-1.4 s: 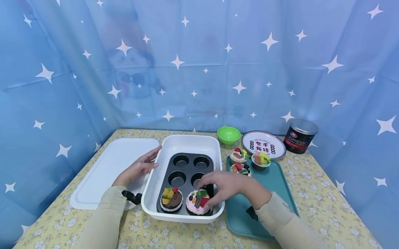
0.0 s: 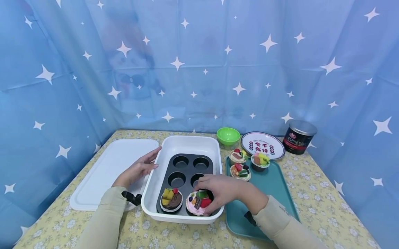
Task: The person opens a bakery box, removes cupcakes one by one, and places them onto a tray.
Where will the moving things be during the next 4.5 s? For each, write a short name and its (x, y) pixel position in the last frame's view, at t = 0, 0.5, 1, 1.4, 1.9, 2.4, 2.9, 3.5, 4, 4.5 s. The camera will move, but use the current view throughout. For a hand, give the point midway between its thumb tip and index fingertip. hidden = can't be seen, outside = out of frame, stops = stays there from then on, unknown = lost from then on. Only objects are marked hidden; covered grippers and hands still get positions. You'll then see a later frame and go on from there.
pink frosted cupcake with strawberry: (198, 203) (198, 203) (199, 204) (198, 202) (198, 199) (200, 197) (202, 191) (217, 181) (236, 173) (250, 172)
right hand: (202, 204) (202, 204) (203, 204) (202, 202) (203, 198) (203, 196) (206, 191) (220, 183) (238, 174) (253, 171)

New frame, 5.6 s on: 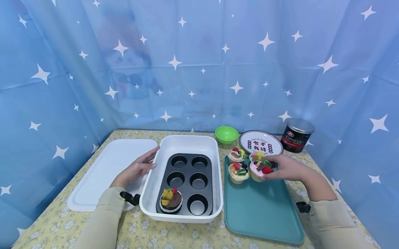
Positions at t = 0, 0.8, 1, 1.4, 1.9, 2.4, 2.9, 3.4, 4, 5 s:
right hand: (266, 171) (267, 176) (267, 174) (267, 169) (250, 165) (233, 166) (222, 169) (203, 177) (184, 189) (174, 201)

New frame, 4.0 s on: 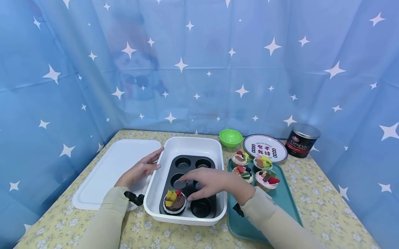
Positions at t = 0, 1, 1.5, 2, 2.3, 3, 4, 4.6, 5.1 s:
chocolate cupcake with yellow fruit: (175, 202) (175, 202) (175, 202) (174, 203) (175, 203) (175, 200) (181, 192) (199, 186) (226, 180)
right hand: (188, 190) (177, 203) (178, 204) (178, 205) (179, 205) (178, 201) (185, 193) (202, 188) (231, 181)

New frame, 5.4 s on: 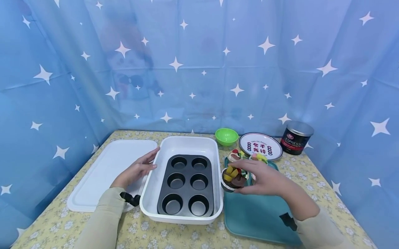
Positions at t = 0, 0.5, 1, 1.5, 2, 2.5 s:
chocolate cupcake with yellow fruit: (234, 178) (239, 185) (239, 193) (240, 194) (241, 196) (241, 198)
right hand: (237, 179) (244, 183) (244, 192) (244, 194) stops

